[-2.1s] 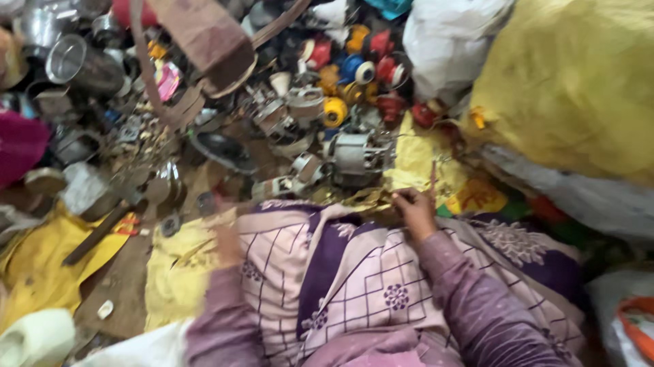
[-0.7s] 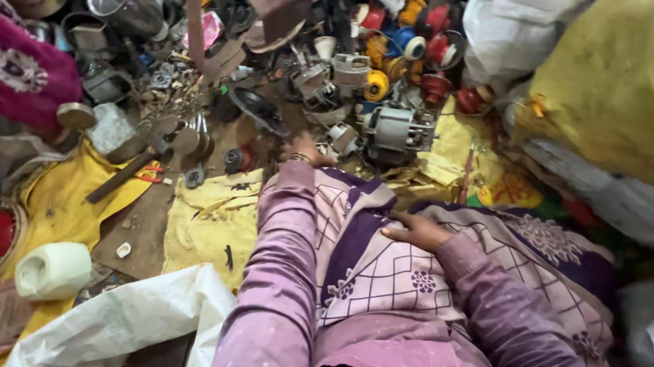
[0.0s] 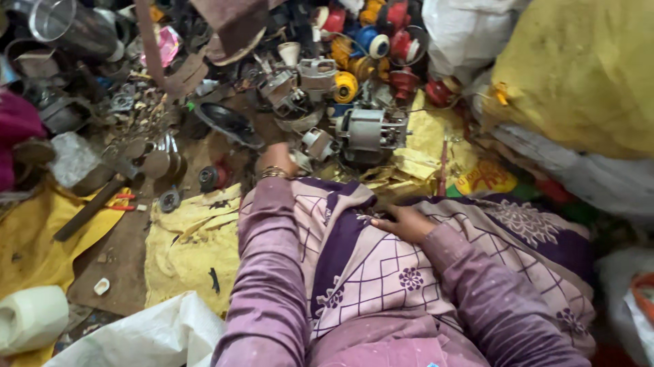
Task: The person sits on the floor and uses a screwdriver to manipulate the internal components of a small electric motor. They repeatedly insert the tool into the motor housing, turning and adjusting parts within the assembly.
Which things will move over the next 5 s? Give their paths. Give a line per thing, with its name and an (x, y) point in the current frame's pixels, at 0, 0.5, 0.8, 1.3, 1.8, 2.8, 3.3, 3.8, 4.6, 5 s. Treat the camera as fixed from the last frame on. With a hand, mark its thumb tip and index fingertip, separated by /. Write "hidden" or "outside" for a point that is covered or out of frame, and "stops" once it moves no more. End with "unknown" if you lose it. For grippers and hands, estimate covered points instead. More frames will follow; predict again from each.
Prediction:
grey electric motor: (371, 131) (371, 131) (371, 131) (371, 131) (371, 131) (375, 140) (382, 143) (380, 141) (370, 152) (373, 153)
red-handled screwdriver: (442, 168) (442, 168) (442, 168) (442, 168) (442, 168) (442, 168) (442, 168) (445, 177) (451, 197) (411, 203)
small metal part with white rectangular plate: (298, 160) (275, 139) (282, 142) (281, 144) (282, 144) (281, 158) stops
left hand: (292, 164)/(286, 154) (279, 142)/(260, 137) (284, 149)/(266, 135) (273, 139)/(267, 137) (283, 149)/(269, 142) (364, 127)/(353, 116) (368, 131)/(366, 117) (375, 120)/(366, 109) (369, 124)/(360, 115) (377, 128)/(366, 129)
right hand: (374, 224)/(375, 212) (374, 224)/(380, 211) (373, 224)/(380, 212) (374, 226)/(379, 212) (373, 225)/(381, 212) (409, 139)/(411, 137) (405, 159)/(414, 153) (440, 181)/(447, 178) (468, 228)/(460, 214) (440, 229)/(430, 220)

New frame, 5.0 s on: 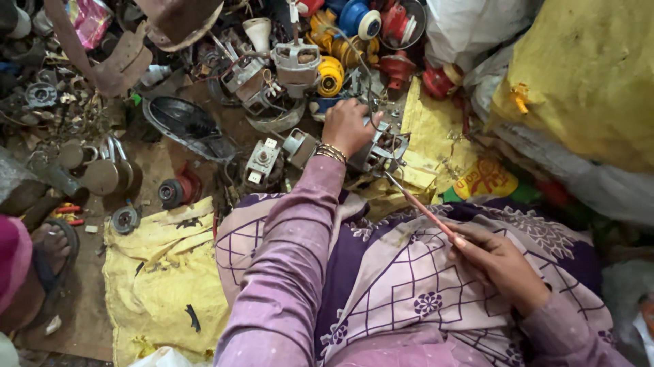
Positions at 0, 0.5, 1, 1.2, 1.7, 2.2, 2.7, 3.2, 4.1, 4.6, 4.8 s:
grey electric motor: (376, 145) (376, 147) (377, 147) (377, 146) (377, 147) (376, 147) (374, 149) (373, 148) (369, 139) (375, 130) (374, 132)
red-handled screwdriver: (425, 211) (420, 198) (421, 199) (421, 199) (421, 199) (422, 197) (419, 192) (418, 185) (427, 191) (432, 184) (444, 183)
left hand: (381, 115)/(365, 113) (377, 116)/(364, 115) (377, 115)/(364, 115) (377, 115)/(365, 114) (376, 116)/(364, 113) (377, 116)/(364, 115) (377, 116)/(362, 118) (372, 113)/(359, 121) (367, 109)/(361, 105) (364, 120)/(361, 115) (369, 151)/(368, 143)
right hand: (461, 244)/(446, 229) (448, 227)/(442, 209) (449, 230)/(444, 209) (448, 229)/(445, 208) (448, 229)/(445, 209) (456, 220)/(444, 205) (448, 210)/(432, 201) (452, 212)/(437, 187) (469, 196)/(448, 203) (471, 195)/(458, 197) (474, 202)/(481, 190)

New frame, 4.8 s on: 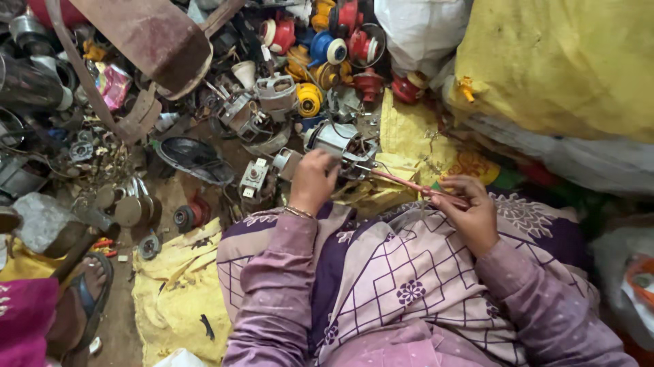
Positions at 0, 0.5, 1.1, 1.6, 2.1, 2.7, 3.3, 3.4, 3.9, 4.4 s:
left hand: (338, 164)/(337, 158) (346, 164)/(346, 158) (346, 167)/(346, 159) (341, 164)/(344, 156) (345, 168)/(346, 162) (342, 168)/(345, 160) (350, 166)/(350, 166) (354, 168)/(350, 166) (303, 143)/(304, 144) (343, 167)/(332, 163)
right hand: (438, 199)/(445, 188) (442, 195)/(444, 185) (455, 182)/(436, 186) (444, 199)/(438, 197) (442, 200)/(433, 197) (436, 205)/(436, 192) (462, 191)/(456, 184) (461, 191)/(455, 184) (457, 192)/(451, 186) (456, 193)/(449, 189)

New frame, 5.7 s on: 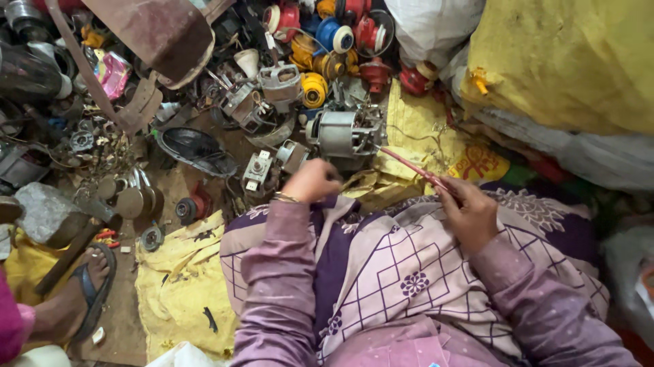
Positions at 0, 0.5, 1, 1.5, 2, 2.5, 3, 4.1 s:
red-handled screwdriver: (417, 170) (413, 174) (407, 170) (408, 172) (406, 173) (405, 173) (407, 174) (401, 173)
left hand: (341, 184)/(337, 184) (362, 145)/(344, 159) (377, 180)/(368, 183) (333, 142)/(333, 139) (359, 151)/(356, 140) (353, 161)/(349, 158) (343, 149)/(339, 147) (356, 153)/(351, 159)
right hand: (440, 190)/(445, 176) (436, 193)/(438, 176) (429, 194)/(429, 176) (430, 194)/(432, 176) (429, 196)/(431, 178) (430, 196)/(431, 180) (429, 196)/(431, 179) (427, 200)/(427, 180)

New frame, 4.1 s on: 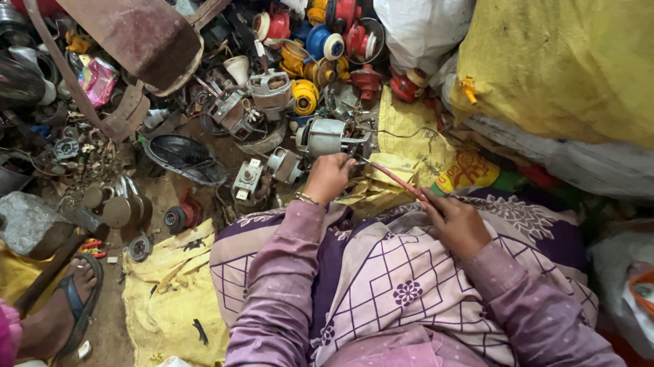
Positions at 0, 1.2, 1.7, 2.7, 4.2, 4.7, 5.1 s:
grey electric motor: (332, 139) (335, 138) (334, 136) (338, 138) (332, 137) (328, 151) (328, 151)
red-handled screwdriver: (399, 180) (439, 220) (377, 193) (381, 192) (413, 185) (414, 177) (411, 180)
left hand: (354, 160)/(349, 166) (345, 152)/(335, 154) (345, 150)/(337, 152) (354, 157)/(339, 127) (352, 155)/(337, 153) (289, 140)/(289, 127) (285, 139)/(277, 125)
right hand: (424, 208)/(424, 188) (401, 236)/(401, 217) (382, 219)/(386, 213) (383, 211)/(388, 201) (401, 199)/(405, 179) (416, 202)/(415, 174) (414, 204)/(413, 177)

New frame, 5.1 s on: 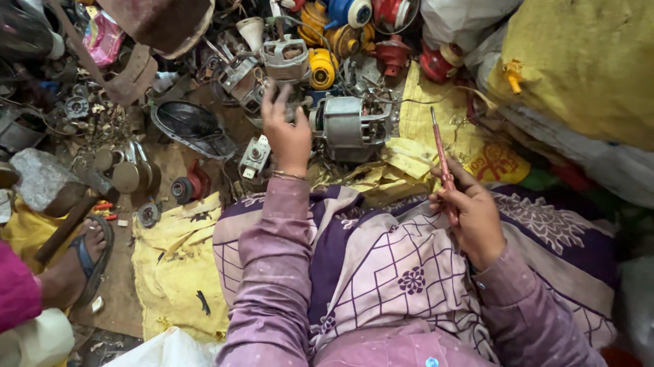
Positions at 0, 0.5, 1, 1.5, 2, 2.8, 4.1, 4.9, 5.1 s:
grey electric motor: (350, 123) (358, 123) (357, 129) (355, 128) (362, 141) stops
red-handled screwdriver: (442, 163) (421, 165) (417, 180) (407, 171) (405, 181) stops
left hand: (304, 106)/(295, 89) (356, 148)/(353, 98) (341, 145)/(360, 102) (336, 95)/(341, 84) (370, 111)/(362, 113) (368, 106)/(362, 112) stops
right hand: (443, 191)/(445, 159) (432, 190)/(422, 174) (441, 212)/(431, 196) (432, 211)/(425, 191) (426, 209)/(421, 192) (427, 210)/(417, 198) (425, 210)/(417, 199) (424, 208)/(412, 198) (422, 209)/(416, 194)

